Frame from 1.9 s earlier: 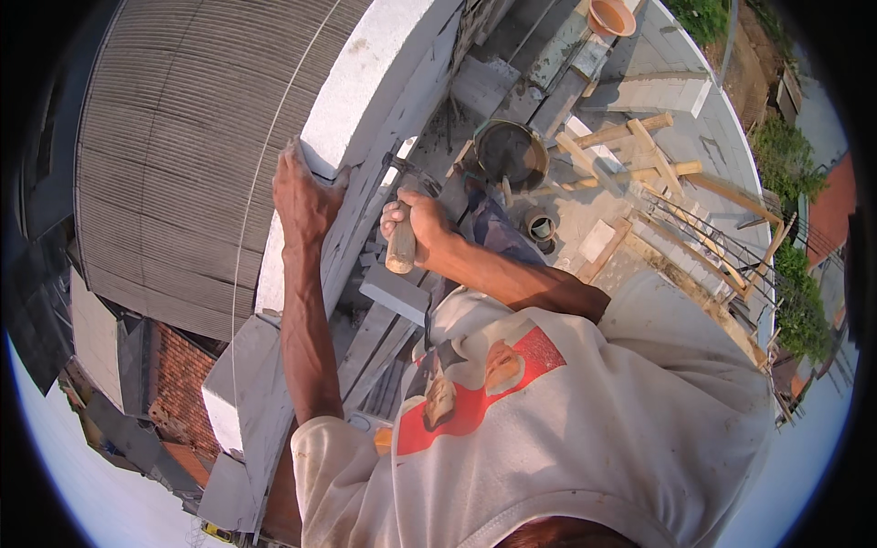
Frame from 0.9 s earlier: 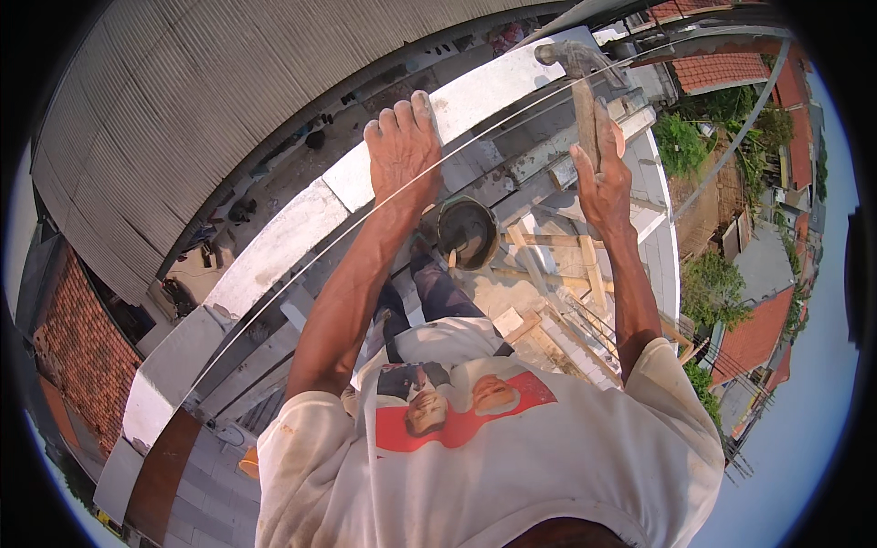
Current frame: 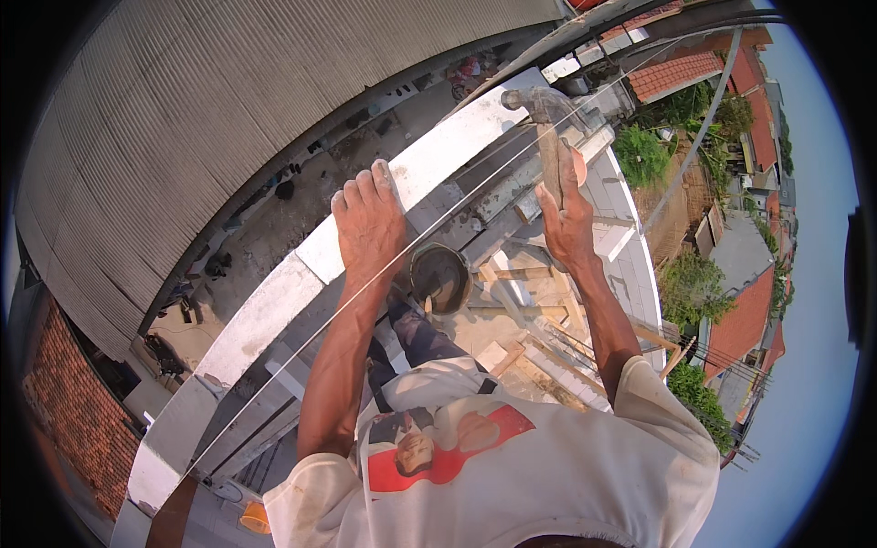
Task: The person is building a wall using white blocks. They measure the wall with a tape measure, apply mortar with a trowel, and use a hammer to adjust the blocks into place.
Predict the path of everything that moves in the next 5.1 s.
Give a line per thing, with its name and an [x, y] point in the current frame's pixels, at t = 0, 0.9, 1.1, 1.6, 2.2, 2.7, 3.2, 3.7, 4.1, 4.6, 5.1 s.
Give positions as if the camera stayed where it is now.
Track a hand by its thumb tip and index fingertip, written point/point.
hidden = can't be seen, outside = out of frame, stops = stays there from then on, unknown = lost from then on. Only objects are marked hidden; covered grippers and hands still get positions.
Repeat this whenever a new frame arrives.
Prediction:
claw hammer with wooden handle: [548, 147] [477, 371] [461, 414] [472, 329] [468, 246] stops
mortar trowel with wooden handle: [429, 300] [429, 300] [429, 300] [429, 300] [429, 300] [429, 300] [456, 299] [438, 297] [438, 299] [400, 195] [355, 260]
left hand: [382, 216]/[375, 162] [342, 333]/[324, 291] [355, 392]/[340, 346] [341, 402]/[312, 381] [345, 381]/[319, 367] [347, 380]/[321, 366] [343, 379]/[322, 365] [343, 374]/[322, 360] [337, 386]/[323, 370] [303, 392]/[296, 382] [299, 405]/[297, 396]
right hand: [540, 194]/[556, 147] [465, 385]/[466, 389] [448, 421]/[447, 426] [464, 338]/[465, 340] [472, 264]/[479, 252] [421, 309]/[429, 309] [449, 307]/[456, 302] [433, 315]/[437, 316] [432, 335]/[428, 333] [393, 253]/[407, 238] [364, 310]/[372, 292]

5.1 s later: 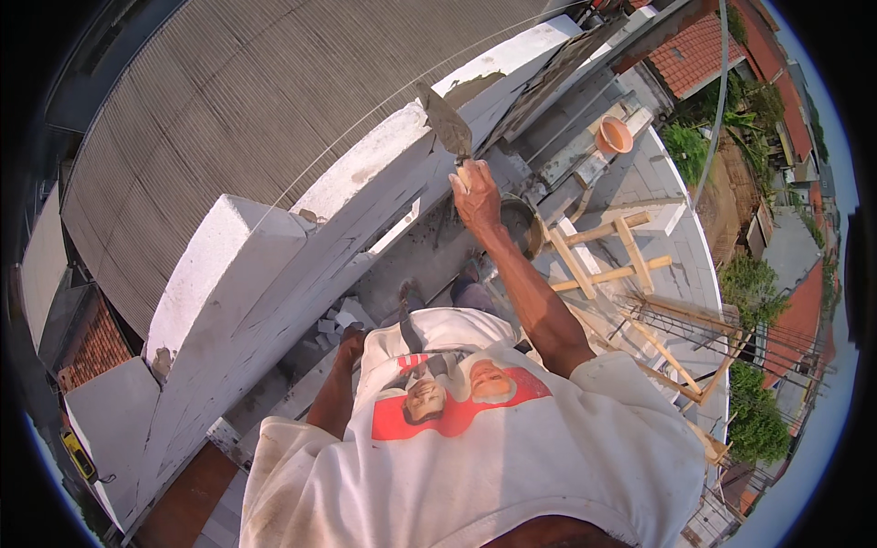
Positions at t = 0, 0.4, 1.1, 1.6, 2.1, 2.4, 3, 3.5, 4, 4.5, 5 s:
mortar trowel with wooden handle: [449, 132] [404, 205] [440, 255] [521, 244] [510, 247] [512, 233] [331, 211] [462, 78] [555, 126] [514, 243] [514, 241]
left hand: [373, 339]/[371, 333] [374, 334]/[373, 328] [379, 331]/[383, 331] [415, 343]/[378, 317] [423, 336]/[384, 313] [417, 328]/[393, 311] [393, 313]/[380, 311] [389, 328]/[382, 326] [410, 312]/[404, 318] [419, 354]/[383, 322] [420, 351]/[384, 322]
right hand: [456, 179]/[464, 161] [436, 246]/[435, 226] [463, 289]/[465, 277] [523, 252]/[522, 262] [509, 263]/[514, 265] [516, 264]/[521, 259] [397, 226]/[376, 198] [499, 102]/[501, 96] [555, 170]/[564, 163] [511, 257]/[511, 259] [515, 259]/[518, 266]

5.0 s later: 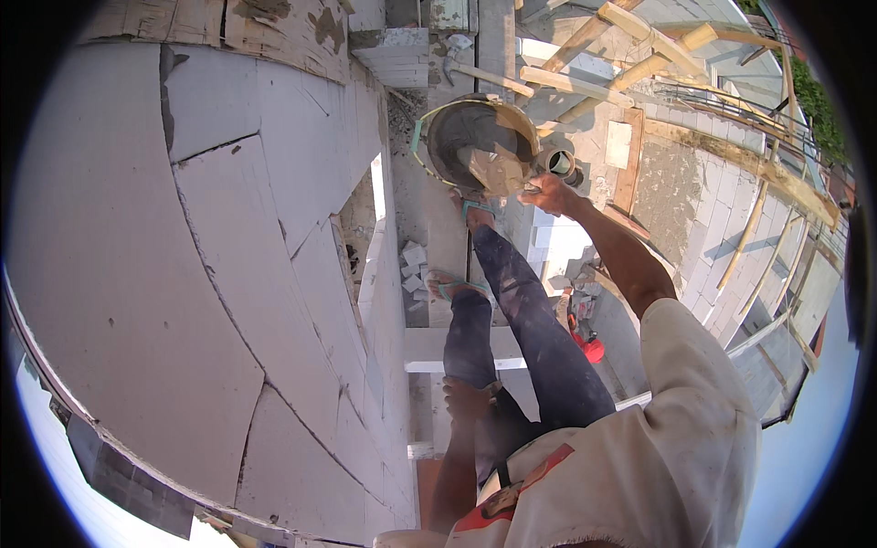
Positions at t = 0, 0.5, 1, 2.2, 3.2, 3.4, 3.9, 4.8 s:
mortar trowel with wooden handle: [499, 174] [113, 309] [51, 168] [485, 161] [311, 520] [313, 522] outside [510, 215]
left hand: [496, 386]/[442, 381] [474, 368]/[450, 359] [475, 375]/[453, 362] [487, 376]/[434, 378] [449, 404]/[433, 392] [445, 410]/[432, 400] [450, 400]/[440, 387] [443, 425]/[442, 422]
right hand: [521, 198]/[530, 197] [333, 348]/[211, 264] [149, 115]/[94, 88] [500, 178]/[504, 173] [368, 530]/[370, 512] [364, 529]/[364, 516] outside [507, 256]/[513, 255]

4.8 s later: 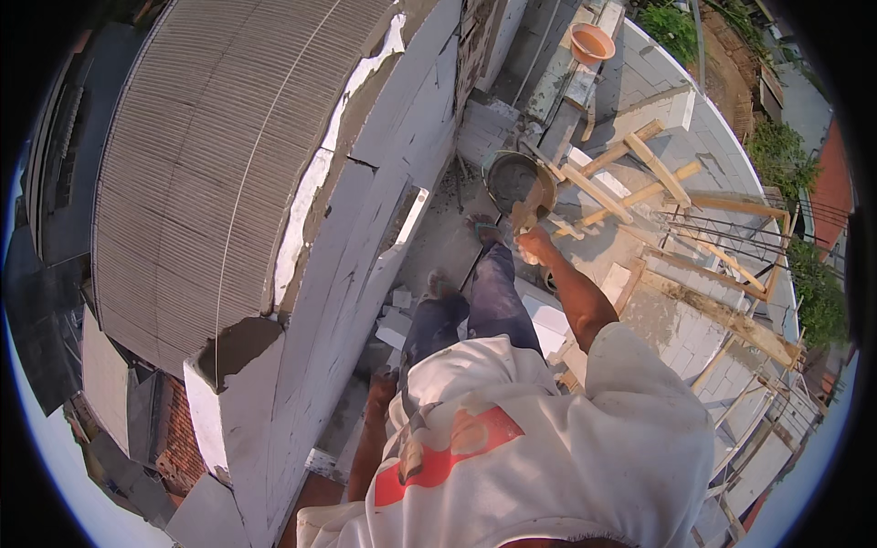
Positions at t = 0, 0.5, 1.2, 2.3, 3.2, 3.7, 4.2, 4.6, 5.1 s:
white lightweight concrete block: [395, 329] [395, 329] [395, 329] [448, 310] [468, 203] [202, 158] [236, 118] [268, 157] [284, 160]
left hand: [398, 373]/[395, 374] [477, 339]/[459, 355] [481, 306]/[483, 332] [484, 309]/[491, 330] [464, 288]/[409, 253] [108, 431]/[52, 345] [185, 223]/[144, 209] [259, 252]/[200, 233] [274, 247]/[209, 220]
right hand: [514, 239]/[517, 242] [540, 221]/[542, 223] [438, 310]/[416, 311] [440, 307]/[428, 315] [522, 139]/[467, 140] unknown

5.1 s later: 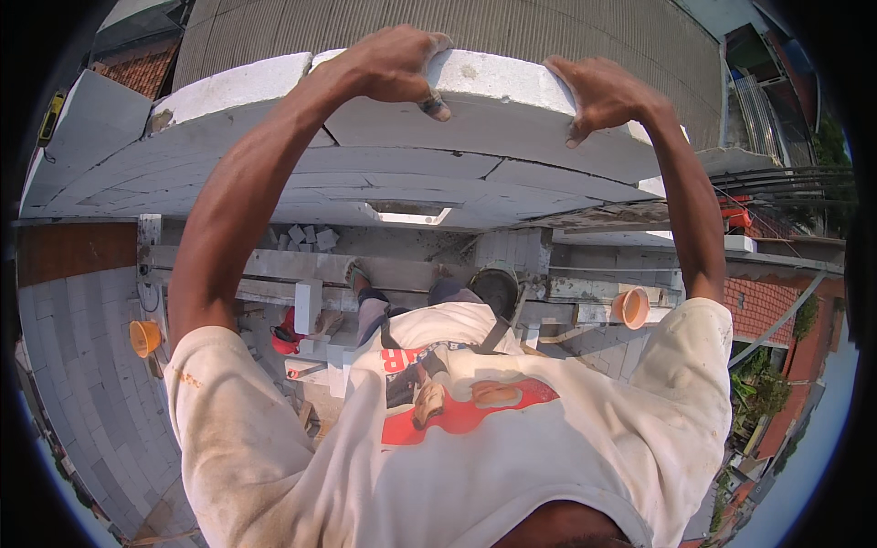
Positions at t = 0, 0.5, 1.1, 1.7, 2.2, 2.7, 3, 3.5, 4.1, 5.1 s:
claw hammer with wooden handle: hidden hidden hidden [528, 304] [528, 304] [518, 300] [532, 300] [594, 301] [653, 219] [647, 273]
white lightweight concrete block: [491, 107] [492, 115] [535, 131] [532, 104] hidden hidden hidden [495, 123] stops
left hand: [434, 120]/[437, 55] [422, 127]/[427, 48] [440, 141]/[432, 53] [481, 120]/[513, 47] [526, 171]/[548, 114] [512, 176]/[531, 134] [512, 150]/[532, 102] [481, 114]/[513, 54] [509, 121]/[530, 67] [451, 111]/[476, 51]
right hand: [581, 145]/[556, 80] [570, 141]/[551, 84] [522, 164]/[551, 95] [438, 370]/[435, 379] [505, 318]/[506, 323] [500, 316]/[505, 310] [524, 313]/[533, 308] [574, 312]/[571, 306] [653, 220]/[659, 207] [651, 250]/[663, 237]

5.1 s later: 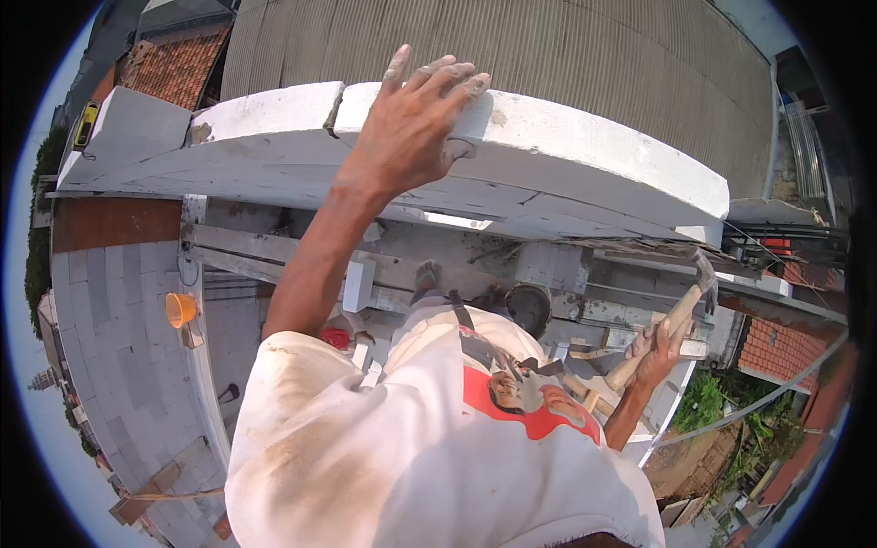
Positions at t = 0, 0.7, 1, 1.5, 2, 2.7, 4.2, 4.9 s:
claw hammer with wooden handle: [673, 321] [529, 168] [495, 117] [474, 127] [751, 246] [713, 212] [657, 312] [552, 356]
left hand: [485, 144]/[510, 83] [347, 135]/[357, 75] [347, 133]/[359, 77] [340, 134]/[356, 76] [480, 154]/[531, 102] [495, 148]/[540, 107] [506, 152]/[564, 119] [404, 315]/[394, 279]
right hand: [680, 299]/[695, 285] [519, 242]/[539, 181] [494, 197]/[491, 132] [502, 211]/[498, 151] [708, 274]/[766, 250] [703, 272]/[730, 236] [618, 318]/[633, 307] [530, 355]/[528, 358]

